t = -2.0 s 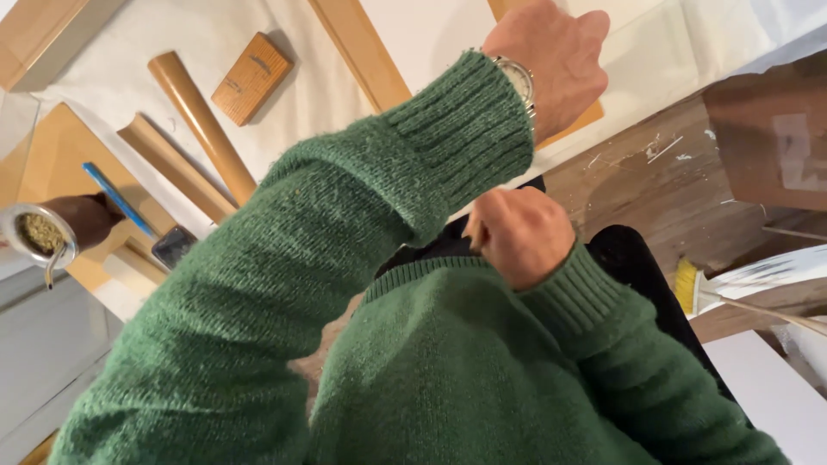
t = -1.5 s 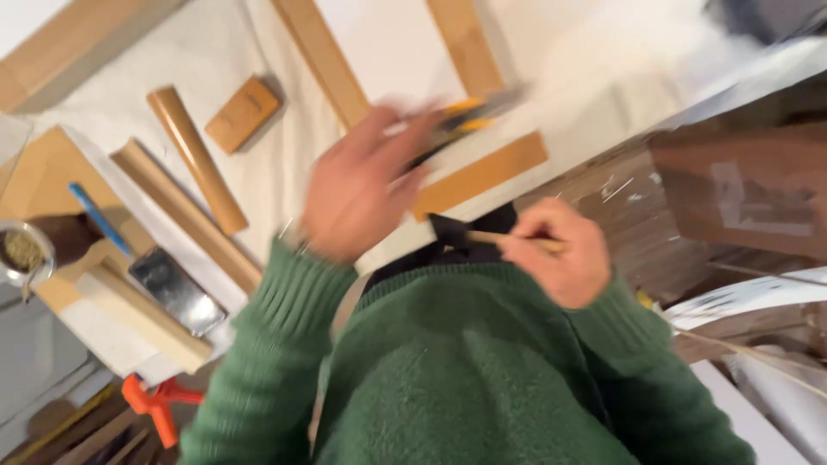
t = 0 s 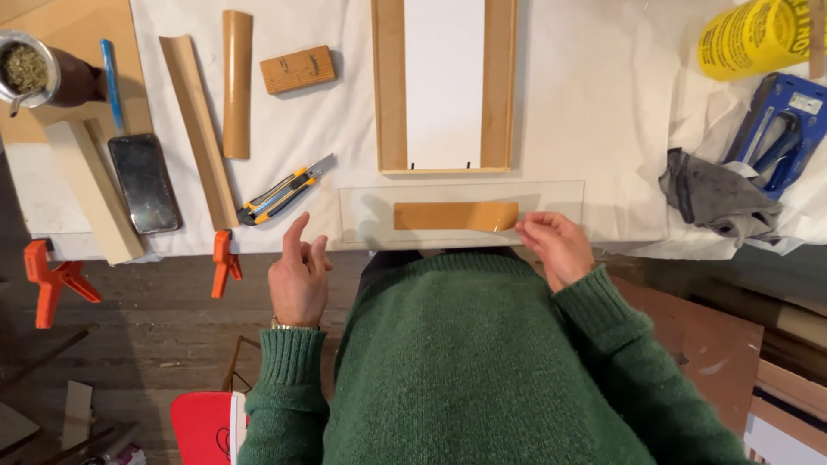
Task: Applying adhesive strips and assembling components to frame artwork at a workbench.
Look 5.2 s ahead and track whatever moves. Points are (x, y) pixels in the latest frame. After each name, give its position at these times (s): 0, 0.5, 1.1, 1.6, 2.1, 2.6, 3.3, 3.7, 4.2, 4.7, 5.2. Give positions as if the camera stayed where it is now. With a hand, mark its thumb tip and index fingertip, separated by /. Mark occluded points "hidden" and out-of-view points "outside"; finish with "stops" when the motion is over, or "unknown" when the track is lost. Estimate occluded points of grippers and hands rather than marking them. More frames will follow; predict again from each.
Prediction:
brown adhesive tape strip: (456, 216) (450, 219) (424, 157) (438, 155) (437, 154) (441, 152) (443, 150) (443, 150) (447, 149) (455, 137) (457, 149)
left hand: (320, 240)/(304, 215) (324, 245)/(310, 221) (339, 179)/(342, 168) (364, 160)/(360, 148) (370, 160)/(369, 146) (376, 163)/(374, 145) (382, 167)/(377, 141) (382, 166)/(377, 139) (382, 165)/(377, 139) (382, 159)/(381, 130) (383, 158)/(383, 136)
right hand: (533, 223)/(528, 219) (526, 226)/(512, 220) (499, 144)/(500, 138) (514, 154)/(516, 150) (505, 158)/(515, 151) (506, 160)/(516, 151) (501, 160)/(515, 152) (500, 159)/(516, 152) (499, 158)/(522, 147) (366, 197)/(396, 128) (645, 211)/(707, 173)

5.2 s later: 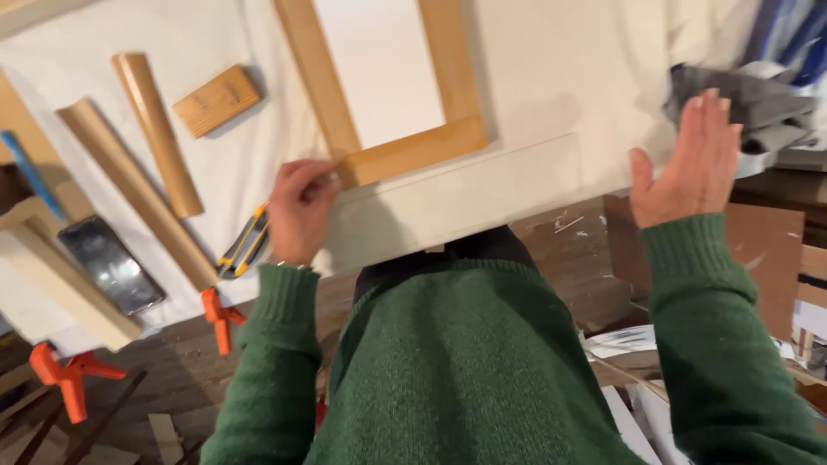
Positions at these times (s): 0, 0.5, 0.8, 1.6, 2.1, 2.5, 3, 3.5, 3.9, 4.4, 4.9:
grey cloth rag: (749, 107) (711, 121) (724, 140) (466, 203) (404, 210) (389, 218) (357, 232) (370, 255) (379, 212) (456, 184) (475, 167)
left hand: (338, 188)/(330, 166) (347, 173)/(338, 158) (432, 158)/(438, 138) (319, 177)/(324, 184) (319, 133)/(323, 160) (324, 137)/(324, 164) (322, 137)/(320, 165) (319, 135)/(322, 164) (314, 132)/(321, 159) (317, 127)/(325, 155) (320, 128)/(323, 155)
right hand: (635, 164)/(698, 109) (731, 125)/(778, 110) (726, 150)/(754, 150) (460, 188)/(468, 164) (389, 182)/(394, 177) (378, 193)/(384, 181) (351, 204)/(359, 192) (364, 230)/(374, 220) (387, 197)/(383, 181) (457, 162)/(464, 147) (476, 133)/(488, 128)

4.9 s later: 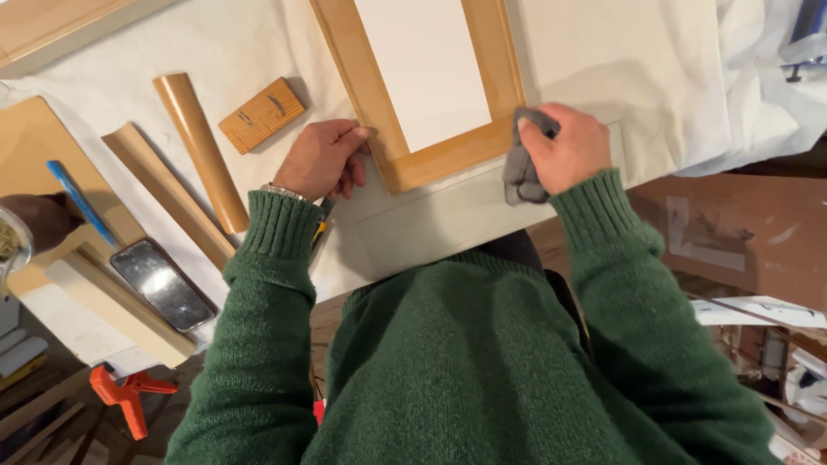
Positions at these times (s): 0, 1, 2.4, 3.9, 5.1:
brown adhesive tape strip: (456, 154) (456, 154) (456, 154) (456, 154) (410, 163)
wooden picture frame with white backing: (421, 67) (421, 67) (421, 67) (435, 23) (514, 79)
grey cloth rag: (526, 159) (409, 193) (370, 214) (822, 34) (822, 34)
left hand: (362, 130)/(366, 158) (362, 131)/(369, 159) (351, 137)/(355, 160) (309, 111)/(321, 71) outside
right hand: (524, 124)/(533, 117) (412, 187)/(404, 160) (372, 196)/(371, 181) outside (550, 151)/(506, 160)

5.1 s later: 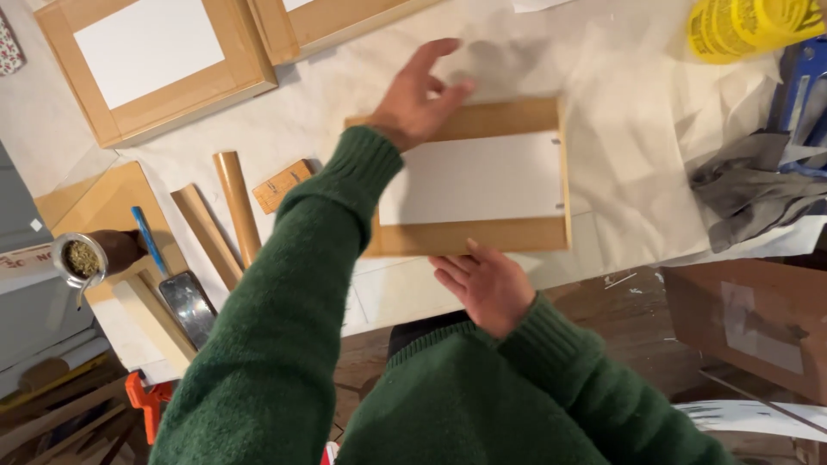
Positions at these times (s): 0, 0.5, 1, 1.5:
brown adhesive tape strip: (371, 232) (356, 99) (357, 89) (371, 62)
wooden picture frame with white backing: (463, 177) (411, 165) (406, 166) (413, 150)
left hand: (468, 88)/(452, 40) (561, 237)/(571, 167) (511, 235)/(556, 214) (542, 253)/(582, 236)
right hand: (477, 242)/(448, 242) (397, 237)/(362, 240) (359, 224)/(326, 217) (294, 207)/(297, 199)

